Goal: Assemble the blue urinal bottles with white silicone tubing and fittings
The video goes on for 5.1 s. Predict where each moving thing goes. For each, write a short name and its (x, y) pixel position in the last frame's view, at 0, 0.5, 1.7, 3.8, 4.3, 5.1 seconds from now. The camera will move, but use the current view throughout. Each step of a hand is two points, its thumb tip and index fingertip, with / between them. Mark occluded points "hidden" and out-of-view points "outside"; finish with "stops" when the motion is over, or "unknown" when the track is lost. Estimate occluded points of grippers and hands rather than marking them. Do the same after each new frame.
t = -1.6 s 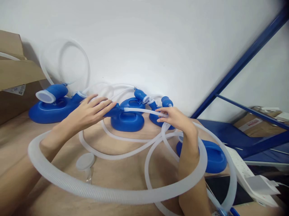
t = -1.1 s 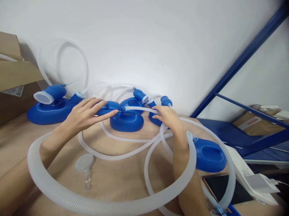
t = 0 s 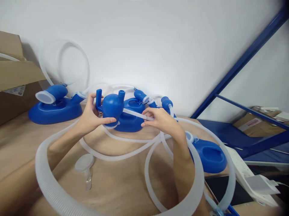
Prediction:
blue funnel cup with handle: (112, 108) (108, 107) (118, 111) hidden hidden (112, 115)
white corrugated tube: (68, 209) (69, 206) (33, 188) (43, 185) (46, 181) (18, 192)
left hand: (116, 118)/(102, 98) (109, 114)/(103, 97) (118, 122)/(111, 93) unknown
right hand: (142, 123)/(141, 117) (142, 118)/(141, 111) (142, 110)/(137, 106) (140, 108)/(152, 120) (136, 108)/(145, 121) (143, 111)/(140, 109)

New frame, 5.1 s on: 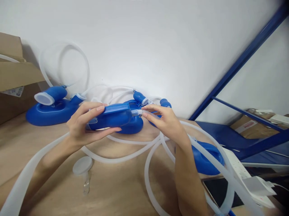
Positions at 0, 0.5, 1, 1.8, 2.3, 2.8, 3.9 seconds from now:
blue funnel cup with handle: (113, 117) (111, 117) (111, 118) (115, 115) (152, 96) (154, 98) (138, 117)
white corrugated tube: (16, 195) (19, 193) (38, 192) (19, 195) outside (66, 185) (168, 99)
translucent white lid with strap: (83, 166) (83, 166) (83, 166) (83, 166) (83, 166) hidden (99, 154)
left hand: (120, 126)/(107, 105) (120, 128)/(105, 103) (119, 127)/(103, 106) (121, 123)/(111, 99) (101, 144)/(107, 129) (99, 167)/(111, 161) (93, 155)/(108, 147)
right hand: (143, 113)/(140, 111) (137, 119)/(136, 111) (135, 117)/(134, 110) (128, 121)/(130, 109) (150, 106)/(161, 95) (153, 109)/(160, 96) (140, 119)/(139, 111)

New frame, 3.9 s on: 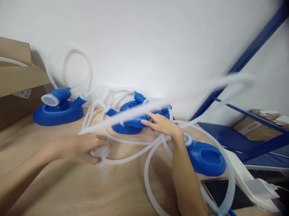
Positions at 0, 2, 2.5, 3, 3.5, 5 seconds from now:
blue funnel cup with handle: (138, 118) (132, 109) (109, 96) stops
white corrugated tube: (167, 100) (116, 94) (86, 85) (82, 91) (88, 125) (88, 125)
blue urinal bottle: (126, 126) (126, 123) (109, 120) (102, 112) (104, 112) (104, 112)
blue funnel cup with handle: (165, 106) (165, 106) (165, 106) (165, 106) (165, 106) (156, 111)
blue urinal bottle: (162, 121) (162, 121) (162, 121) (162, 121) (162, 121) (152, 126)
white corrugated tube: (116, 162) (116, 162) (116, 162) (116, 162) (116, 162) (112, 155)
left hand: (94, 154)/(109, 147) (114, 118)/(109, 111) (97, 111)/(87, 104) (94, 104)/(80, 103) (97, 107)/(88, 103) (135, 123)/(135, 112)
right hand: (140, 120)/(139, 112) (140, 107)/(135, 107) (141, 139)/(139, 121) (169, 125)/(171, 115) (181, 129)/(182, 120) (167, 120)/(163, 113)

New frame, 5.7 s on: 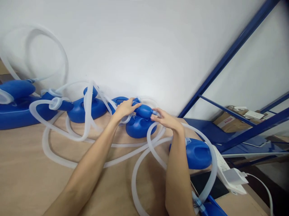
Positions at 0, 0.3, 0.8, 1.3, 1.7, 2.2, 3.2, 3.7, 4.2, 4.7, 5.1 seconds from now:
translucent white lid with strap: hidden hidden (126, 93) (133, 88) (139, 96) (138, 105) (166, 75) (162, 76) (166, 75) (154, 81) (151, 90)
blue funnel cup with handle: (144, 110) (142, 109) (143, 94) (143, 102) (149, 108) (145, 119) (164, 97) (161, 98) (164, 97) (157, 97) (152, 101)
white corrugated tube: (111, 163) (109, 165) (106, 165) (99, 176) (100, 179) (93, 186) (91, 188) (93, 187) (92, 188) (94, 184) (97, 180)
left hand: (141, 103)/(136, 100) (137, 104)/(135, 98) (129, 89)/(126, 81) (136, 89)/(143, 88) (145, 95)/(158, 86) (156, 110)/(170, 88) (144, 92)/(148, 90) (143, 93)/(146, 90) (144, 91)/(149, 90) (144, 95)/(145, 80) (130, 119)/(137, 110)
right hand: (150, 116)/(149, 109) (145, 111)/(146, 111) (148, 101)/(149, 99) (147, 106)/(144, 96) (139, 111)/(142, 107) (151, 109)/(142, 116) (170, 88)/(155, 98) (168, 88)/(155, 100) (172, 86)/(155, 95) (156, 93)/(156, 102) (155, 96)/(153, 102)

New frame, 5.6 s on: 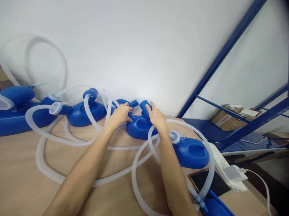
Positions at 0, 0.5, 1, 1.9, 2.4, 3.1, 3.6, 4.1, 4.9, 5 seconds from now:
blue funnel cup with handle: (146, 109) (146, 107) (150, 103) stops
blue urinal bottle: (140, 128) (140, 124) (140, 123) (144, 117) (150, 115) (150, 115) hidden hidden hidden hidden
blue funnel cup with handle: (216, 207) (216, 207) (216, 207) outside (220, 173) (180, 133) (165, 116) (165, 112) (166, 114) (169, 115)
white corrugated tube: (137, 198) (137, 198) (137, 198) (137, 198) (163, 192) (155, 80) (168, 77) (171, 74) stops
white corrugated tube: (99, 182) (98, 182) (109, 172) stops
metal spring hose clamp: (199, 200) (199, 200) hidden hidden hidden (174, 108) (180, 105) (186, 106) (185, 106) (189, 106)
left hand: (131, 120)/(133, 111) (132, 118)/(130, 110) (131, 115)/(132, 107) (135, 114)/(135, 104) (149, 147)/(147, 121) (145, 119)/(147, 113) (157, 139)/(156, 113) (149, 127)/(148, 111) (145, 129)/(147, 112) (145, 130)/(149, 113)
right hand: (147, 104)/(151, 102) (146, 108)/(151, 104) (145, 107)/(148, 100) (197, 199)/(193, 188) (204, 154)/(204, 150) (170, 105)/(162, 104) (177, 105)/(166, 103) (184, 106)/(175, 109) (184, 107)/(177, 109) (187, 105)/(179, 108)

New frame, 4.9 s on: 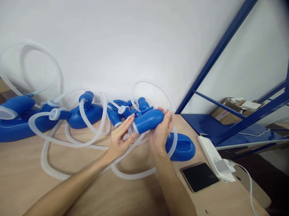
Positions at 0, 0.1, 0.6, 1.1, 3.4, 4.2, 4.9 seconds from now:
blue funnel cup with handle: (148, 121) (153, 120) (147, 126) (143, 131) (111, 132) (113, 137) (134, 157)
white corrugated tube: (153, 83) (154, 83) (150, 80) (148, 81) (137, 75) (146, 74) (183, 54)
metal spring hose clamp: (168, 112) (173, 110) (165, 111) (160, 116) (136, 115) (142, 118) (195, 93)
left hand: (135, 132)/(135, 116) (135, 133)/(137, 118) (134, 132)/(135, 125) (136, 127)/(130, 124) (115, 135)/(116, 119) (118, 142)/(115, 122) (137, 151)/(146, 141)
right hand: (172, 109)/(166, 111) (175, 108)/(169, 109) (166, 106)/(163, 107) (162, 109)/(158, 112) (144, 118)/(145, 125) (154, 105)/(143, 107) (200, 106)/(185, 127)

